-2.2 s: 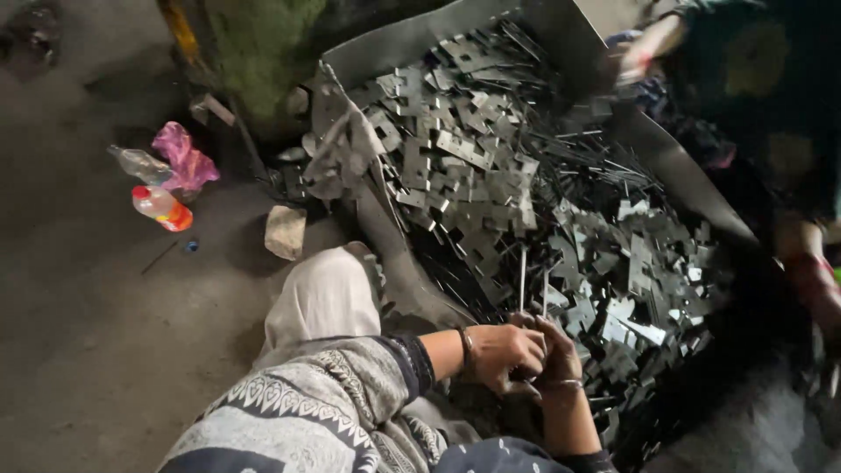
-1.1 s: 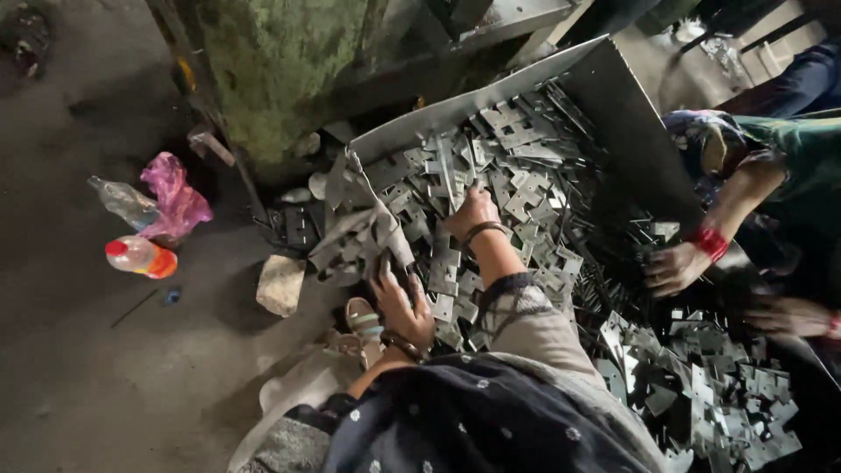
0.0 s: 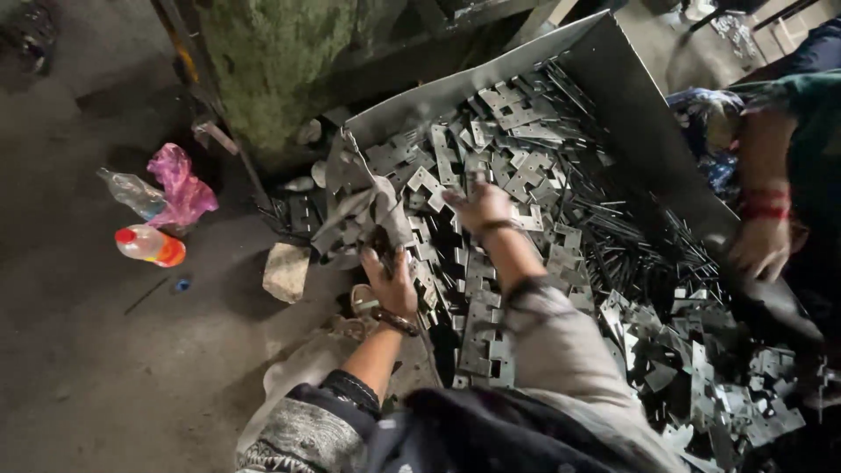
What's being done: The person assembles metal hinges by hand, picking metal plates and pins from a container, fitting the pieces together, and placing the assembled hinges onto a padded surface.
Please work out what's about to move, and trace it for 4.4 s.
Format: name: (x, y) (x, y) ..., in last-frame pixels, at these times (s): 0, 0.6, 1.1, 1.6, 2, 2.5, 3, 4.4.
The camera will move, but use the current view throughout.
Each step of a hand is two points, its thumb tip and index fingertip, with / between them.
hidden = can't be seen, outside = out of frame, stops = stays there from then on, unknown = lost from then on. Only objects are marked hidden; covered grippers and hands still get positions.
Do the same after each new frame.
U-shaped metal wire: hidden hidden (402, 208) (428, 211) (510, 226) (641, 385) (495, 310) (604, 424)
grey cloth rag: (361, 217) (358, 189) (307, 215) (318, 216) (350, 201) (365, 202) (349, 217) (405, 220)
left hand: (402, 249)/(365, 240) (321, 226)/(317, 209) (276, 251)/(286, 229) (290, 252)/(300, 235) (314, 234)/(319, 215) (399, 215)/(374, 205) (395, 227)/(392, 215) (464, 267)/(462, 229)
right hand: (442, 196)/(477, 178) (592, 344)/(602, 306) (413, 235)/(433, 179) (460, 239)/(457, 176) (533, 274)/(554, 212) (664, 460)/(668, 413) (507, 356)/(536, 299) outside/(642, 469)

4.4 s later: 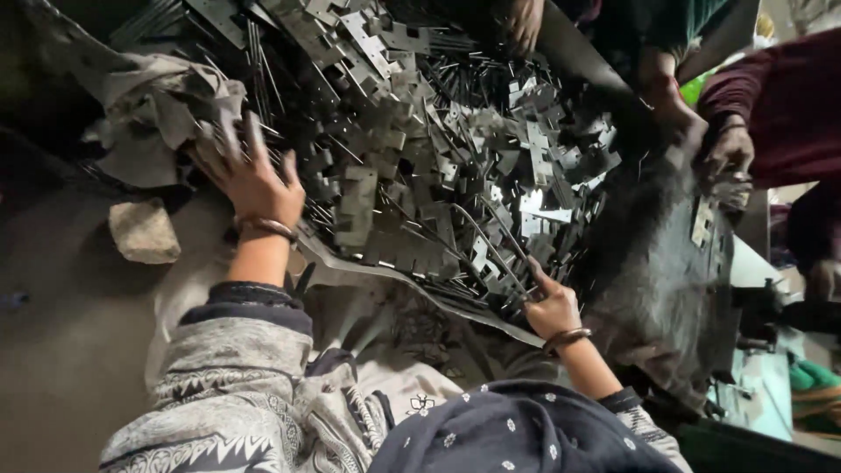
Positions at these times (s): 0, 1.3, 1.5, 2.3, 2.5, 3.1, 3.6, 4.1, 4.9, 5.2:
U-shaped metal wire: (484, 239) (328, 163) stops
notched metal hinge plate: hidden (526, 256) (536, 251) (529, 303) (552, 294) (607, 279) (702, 297) stops
notched metal hinge plate: hidden (423, 252) (453, 262) (444, 235) (426, 212) hidden hidden hidden hidden hidden
notched metal hinge plate: hidden hidden hidden hidden hidden hidden hidden (543, 267) (546, 295) (483, 321)
notched metal hinge plate: hidden hidden hidden hidden hidden hidden (415, 257) (403, 171) (414, 249) (452, 303)
left hand: (295, 159)/(260, 116) (418, 247)/(426, 244) (438, 224)/(454, 246) (448, 243)/(458, 233) (447, 220)/(449, 220) (394, 278)/(417, 260) (402, 260)/(422, 246) (417, 213)/(425, 200) (422, 235)/(438, 235) (470, 274)/(470, 285)
right hand: (525, 299)/(532, 258) (502, 276)/(517, 239) (500, 267)/(523, 239) (534, 307)/(544, 290) (538, 319)/(546, 292) (603, 309)/(603, 291) (575, 275)/(579, 260) (518, 284)/(539, 254) (515, 288)/(538, 255) (472, 327)/(474, 284)

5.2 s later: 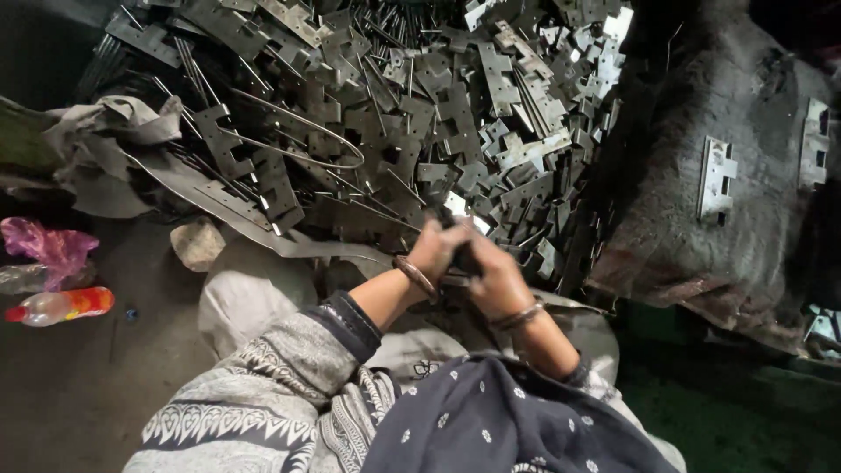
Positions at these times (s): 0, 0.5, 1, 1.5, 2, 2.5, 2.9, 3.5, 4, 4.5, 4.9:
notched metal hinge plate: (463, 252) (736, 152) (771, 214) stops
notched metal hinge plate: hidden hidden hidden (505, 200) (556, 226) (556, 250) (464, 237) (763, 190) (726, 198) stops
notched metal hinge plate: hidden hidden (473, 150) (442, 168) (429, 207) (426, 202) (448, 222) hidden hidden hidden hidden
notched metal hinge plate: hidden hidden hidden hidden hidden hidden hidden hidden (577, 191) (560, 205) (585, 216)
notched metal hinge plate: hidden hidden hidden hidden hidden hidden hidden (416, 183) (462, 165) (460, 175) (455, 240)
left hand: (463, 209)/(470, 222) (394, 149)/(394, 87) (467, 158)/(473, 134) (433, 180)/(430, 161) (433, 215)/(440, 206) (431, 195)/(450, 184) (460, 205)/(479, 217) (419, 198)/(415, 171) (434, 167)/(421, 147) (445, 204)/(456, 187) (448, 233)/(457, 228)
right hand: (474, 262)/(466, 218) (713, 198)/(742, 175) (608, 195)/(598, 184) (512, 210)/(514, 196) (565, 240)/(571, 215) (555, 242)/(555, 219) (476, 270)/(473, 223) (730, 226)/(755, 195) (545, 220)/(565, 209) (597, 202)/(604, 193) (608, 231)/(613, 212)

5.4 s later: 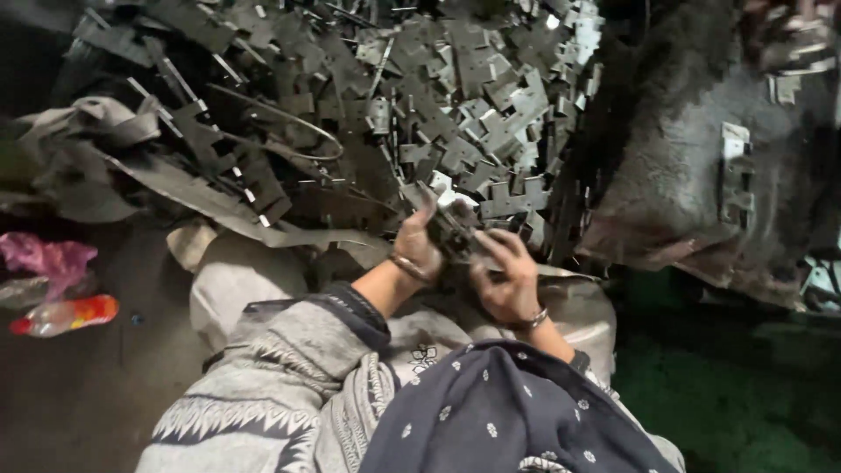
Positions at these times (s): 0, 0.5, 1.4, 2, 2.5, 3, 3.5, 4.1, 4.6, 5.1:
notched metal hinge plate: (470, 239) (650, 139) (702, 173) (702, 173) (702, 173) hidden hidden hidden hidden hidden
notched metal hinge plate: hidden hidden (520, 211) (502, 238) (470, 213) (546, 208) (705, 170) stops
notched metal hinge plate: hidden hidden (396, 132) (399, 190) (425, 226) hidden hidden hidden hidden hidden
notched metal hinge plate: hidden hidden hidden hidden hidden hidden hidden (521, 210) (539, 190) (477, 212)
notched metal hinge plate: hidden hidden hidden hidden hidden hidden (406, 189) (398, 185) (389, 187) hidden
left hand: (439, 197)/(462, 202) (380, 195)/(377, 185) (388, 130)/(388, 112) (412, 190)/(421, 187) (414, 187)/(437, 188) (413, 234)/(408, 191) (399, 192)/(407, 185) (377, 186)/(391, 169) (404, 173)/(413, 163) (399, 219)/(379, 195)
right hand: (480, 256)/(486, 232) (648, 183)/(666, 160) (541, 217)/(554, 204) (536, 239)/(538, 219) (481, 245)/(488, 212) (566, 233)/(555, 204) (662, 194)/(680, 159) (548, 215)/(546, 199) (545, 197)/(558, 166) (502, 230)/(491, 198)

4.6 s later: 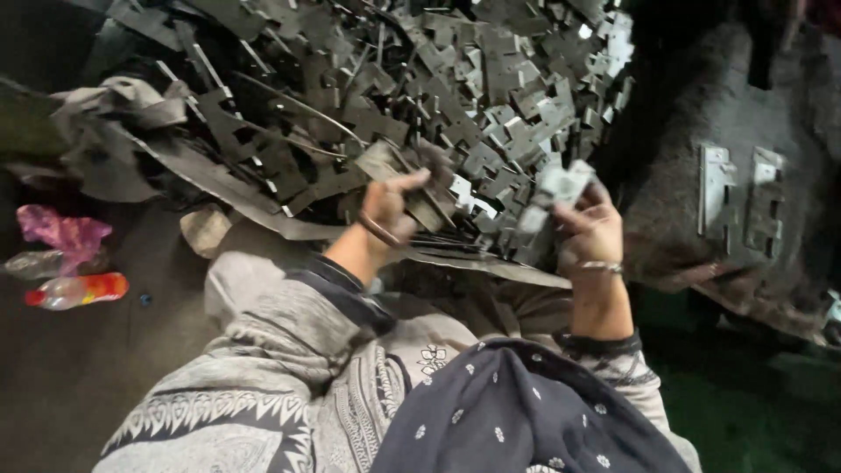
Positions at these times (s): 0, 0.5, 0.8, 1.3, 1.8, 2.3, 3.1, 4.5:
notched metal hinge plate: (555, 197) (492, 216) (550, 195) (732, 164) (721, 190) (721, 190) hidden hidden
notched metal hinge plate: hidden hidden hidden hidden (528, 191) (538, 201) (474, 233) (716, 172)
notched metal hinge plate: hidden hidden (337, 168) (404, 189) (403, 142) (420, 193) (438, 237) hidden
left hand: (421, 173)/(430, 164) (413, 219)/(394, 194) (331, 191)/(329, 178) (383, 150)/(408, 164) (399, 157)/(410, 133) (421, 196)/(420, 187) (446, 221)/(466, 211) (413, 140)/(411, 128)
right hand: (560, 205)/(574, 174) (515, 235)/(506, 203) (568, 216)/(581, 184) (717, 189)/(742, 142) (547, 207)/(539, 186) (557, 201)/(551, 187) (515, 248)/(498, 233) (624, 190)/(635, 151)

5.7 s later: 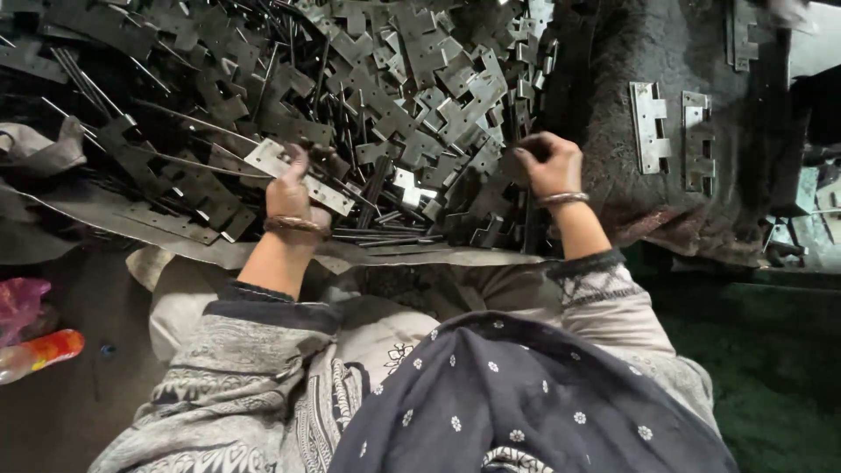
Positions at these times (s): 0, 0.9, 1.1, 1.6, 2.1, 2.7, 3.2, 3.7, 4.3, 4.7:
notched metal hinge plate: (499, 187) (324, 246) (362, 207) (711, 126) (646, 139) (646, 139) (646, 139) (646, 139) hidden hidden
notched metal hinge plate: (300, 177) (369, 208) hidden hidden hidden hidden hidden hidden hidden hidden
notched metal hinge plate: hidden hidden hidden hidden (446, 167) (519, 165) (467, 184) (454, 201) (651, 110) (623, 120)
notched metal hinge plate: hidden hidden hidden (331, 175) (346, 167) (340, 201) (367, 207) hidden hidden hidden
notched metal hinge plate: hidden hidden hidden hidden hidden hidden hidden hidden (322, 174) (298, 151)
left hand: (308, 154)/(317, 155) (366, 187)/(407, 195) (400, 214)/(401, 195) (320, 215)/(337, 214) (334, 179)/(340, 163) (356, 209)/(359, 197) (359, 185)/(375, 183) (323, 229)/(322, 213) (333, 219)/(334, 182) (231, 138)/(267, 129)
right hand: (523, 149)/(527, 138) (394, 250)/(368, 205) (426, 225)/(415, 185) (682, 158)/(711, 119) (472, 193)/(447, 172) (524, 175)/(523, 173) (462, 205)/(467, 167) (471, 212)/(464, 182) (628, 130)/(655, 90) (443, 195)/(424, 168)

